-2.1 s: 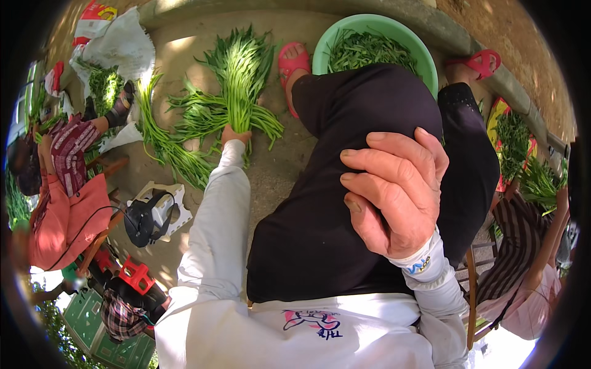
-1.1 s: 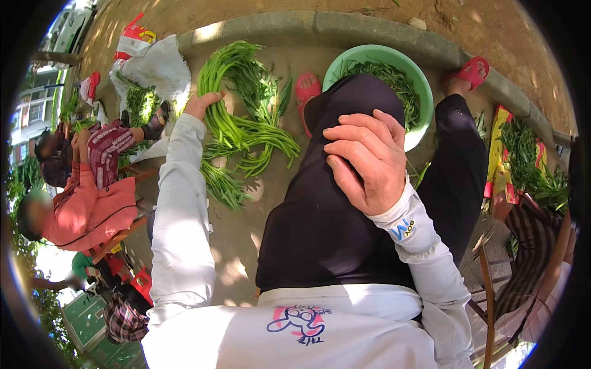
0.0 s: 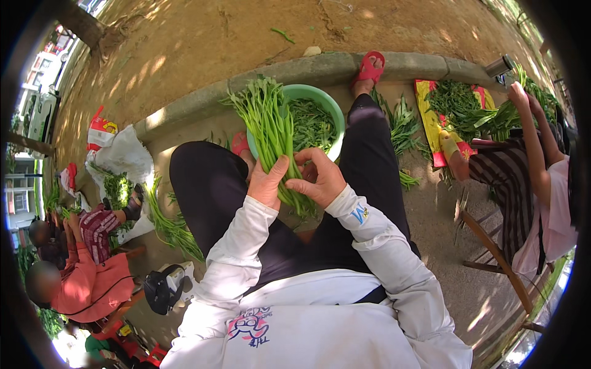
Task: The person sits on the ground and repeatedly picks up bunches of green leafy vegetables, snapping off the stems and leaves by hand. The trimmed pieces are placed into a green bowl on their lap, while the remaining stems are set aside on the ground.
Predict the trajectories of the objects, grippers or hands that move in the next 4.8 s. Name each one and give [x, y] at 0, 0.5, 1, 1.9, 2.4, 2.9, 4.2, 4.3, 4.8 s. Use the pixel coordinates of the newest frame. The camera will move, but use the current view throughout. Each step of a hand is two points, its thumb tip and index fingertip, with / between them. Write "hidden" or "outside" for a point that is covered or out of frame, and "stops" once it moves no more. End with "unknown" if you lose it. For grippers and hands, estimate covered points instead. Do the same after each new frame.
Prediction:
bunch of green leafy stems: [274, 143] [265, 159] [272, 157] [261, 152] [269, 151] [278, 149] [282, 143] [285, 142] [267, 143]
left hand: [290, 161]/[285, 147] [280, 167]/[273, 157] [286, 171]/[278, 157] [279, 166]/[271, 155] [278, 165]/[273, 155] [286, 165]/[276, 150] [281, 171]/[283, 157] [277, 171]/[281, 156] [266, 158]/[263, 145]
right hand: [289, 186]/[299, 160] [315, 163]/[316, 153] [295, 167]/[301, 159] [306, 159]/[310, 149] [308, 158]/[306, 157] [290, 178]/[294, 166] [304, 161]/[306, 143] [300, 165]/[300, 143] [299, 159]/[301, 156]

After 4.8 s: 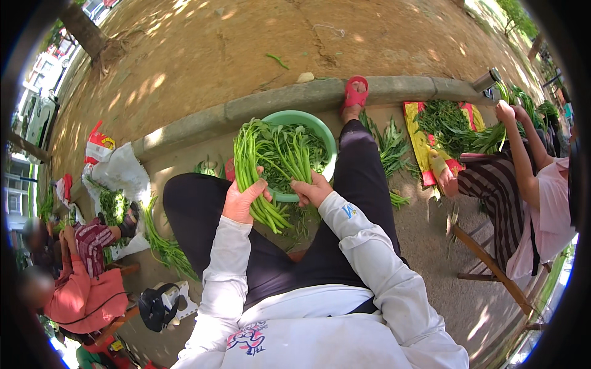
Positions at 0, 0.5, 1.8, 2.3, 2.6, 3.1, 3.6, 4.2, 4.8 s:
bunch of green leafy stems: [263, 168] [272, 169] [280, 177] [286, 171] [280, 174] [321, 165] [283, 180] [303, 168] [284, 181]
left hand: [262, 183]/[259, 170] [265, 179]/[261, 172] [283, 188]/[281, 177] [266, 184]/[260, 174] [281, 188]/[279, 177] [263, 182]/[258, 174] [280, 191]/[280, 184] [265, 183]/[266, 174] [277, 193]/[277, 183]
right hand: [293, 183]/[295, 180] [292, 179]/[296, 176] [285, 198]/[282, 179] [318, 164]/[322, 160] [281, 198]/[282, 175] [311, 167]/[313, 162] [289, 197]/[285, 181] [297, 179]/[299, 178] [286, 204]/[283, 186]

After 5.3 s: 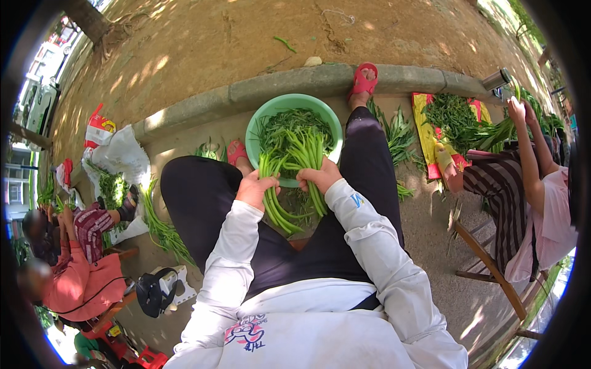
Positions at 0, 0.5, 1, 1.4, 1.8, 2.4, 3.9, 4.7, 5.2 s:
bunch of green leafy stems: [300, 161] [298, 160] [299, 160] [310, 154] [312, 156] [313, 155] [313, 154] [287, 169] [290, 168]
left hand: [272, 178]/[272, 170] [275, 175]/[274, 165] [278, 174]/[275, 162] [279, 172]/[276, 159] [284, 178]/[283, 163] [286, 184]/[284, 171] [289, 178]/[287, 171] [268, 174]/[274, 161] [275, 180]/[277, 170]
right hand: [302, 171]/[302, 164] [292, 177]/[293, 160] [297, 173]/[300, 158] [301, 167]/[307, 152] [308, 159]/[312, 153] [306, 160]/[311, 149] [308, 162]/[312, 155] [285, 195]/[289, 166] [293, 189]/[292, 172]

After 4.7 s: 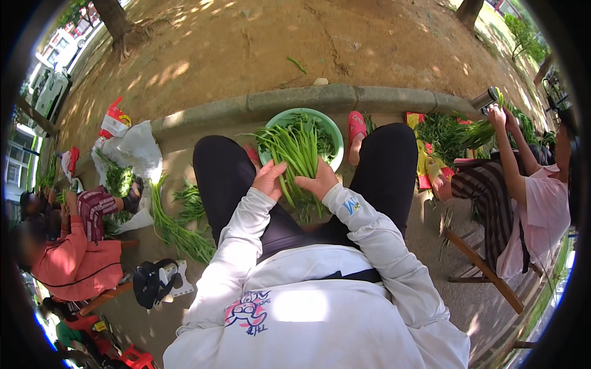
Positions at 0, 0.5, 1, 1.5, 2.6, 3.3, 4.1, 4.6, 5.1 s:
bunch of green leafy stems: [299, 159] [301, 160] [344, 143] [306, 157] [308, 144] [302, 156] [323, 147] [307, 146] [306, 148]
left hand: [283, 162]/[288, 154] [287, 169]/[289, 162] [271, 163]/[271, 159] [281, 166]/[283, 164] [286, 164]/[290, 158] [293, 171]/[295, 164] [292, 166]/[296, 168] [299, 172]/[302, 177] [300, 171]/[299, 179]
right hand: [297, 179]/[301, 156] [303, 175]/[302, 162] [337, 146]/[335, 144] [305, 174]/[303, 162] [301, 167]/[304, 149] [297, 176]/[298, 160] [312, 156]/[317, 144] [305, 164]/[312, 148] [303, 166]/[310, 151]

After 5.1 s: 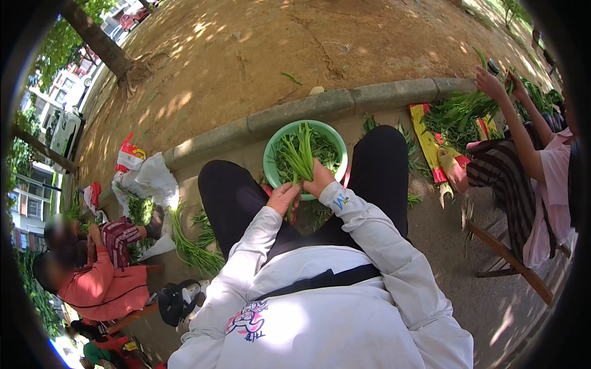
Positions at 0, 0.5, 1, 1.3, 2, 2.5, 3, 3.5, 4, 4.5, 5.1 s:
bunch of green leafy stems: [302, 161] [320, 155] [300, 159] [294, 169] [298, 169] [298, 169] [296, 170] [292, 171] [298, 169] [296, 164] [325, 156]
left hand: [298, 185]/[300, 193] [295, 184]/[302, 185] [279, 177]/[289, 174] [280, 180]/[288, 177] [286, 182]/[292, 179] [295, 189]/[296, 181] [295, 193]/[297, 184] [293, 193]/[296, 180] [291, 192]/[291, 177] [284, 181]/[288, 174] [277, 180]/[282, 176]
right hand: [302, 180]/[308, 163] [312, 167]/[320, 157] [298, 181]/[297, 164] [298, 190]/[295, 170] [297, 186]/[295, 168] [296, 187]/[297, 171] [298, 188]/[300, 171] [292, 187]/[300, 175] [296, 184]/[297, 169] [294, 188]/[291, 170] [315, 163]/[317, 155]

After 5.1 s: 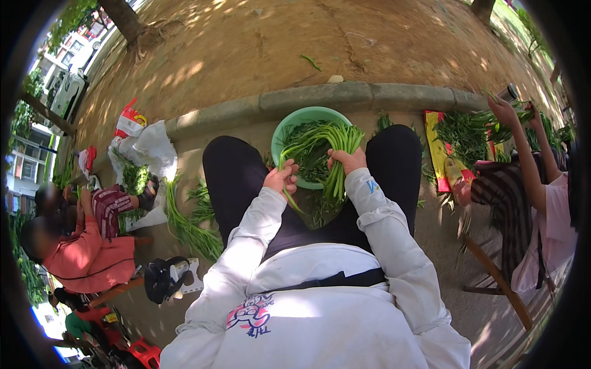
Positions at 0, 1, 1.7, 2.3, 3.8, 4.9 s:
bunch of green leafy stems: [342, 148] [328, 146] [294, 153] [267, 159] [248, 164] [279, 155]
left hand: [288, 164]/[293, 161] [283, 152]/[298, 160] [302, 169]/[316, 160] [248, 138]/[258, 133] [236, 158]/[244, 158] [292, 157]/[293, 150]
right hand: [331, 153]/[334, 145] [321, 156]/[318, 152] [306, 192]/[297, 168] [323, 152]/[306, 166] [313, 177]/[309, 173] [306, 170]/[307, 169]

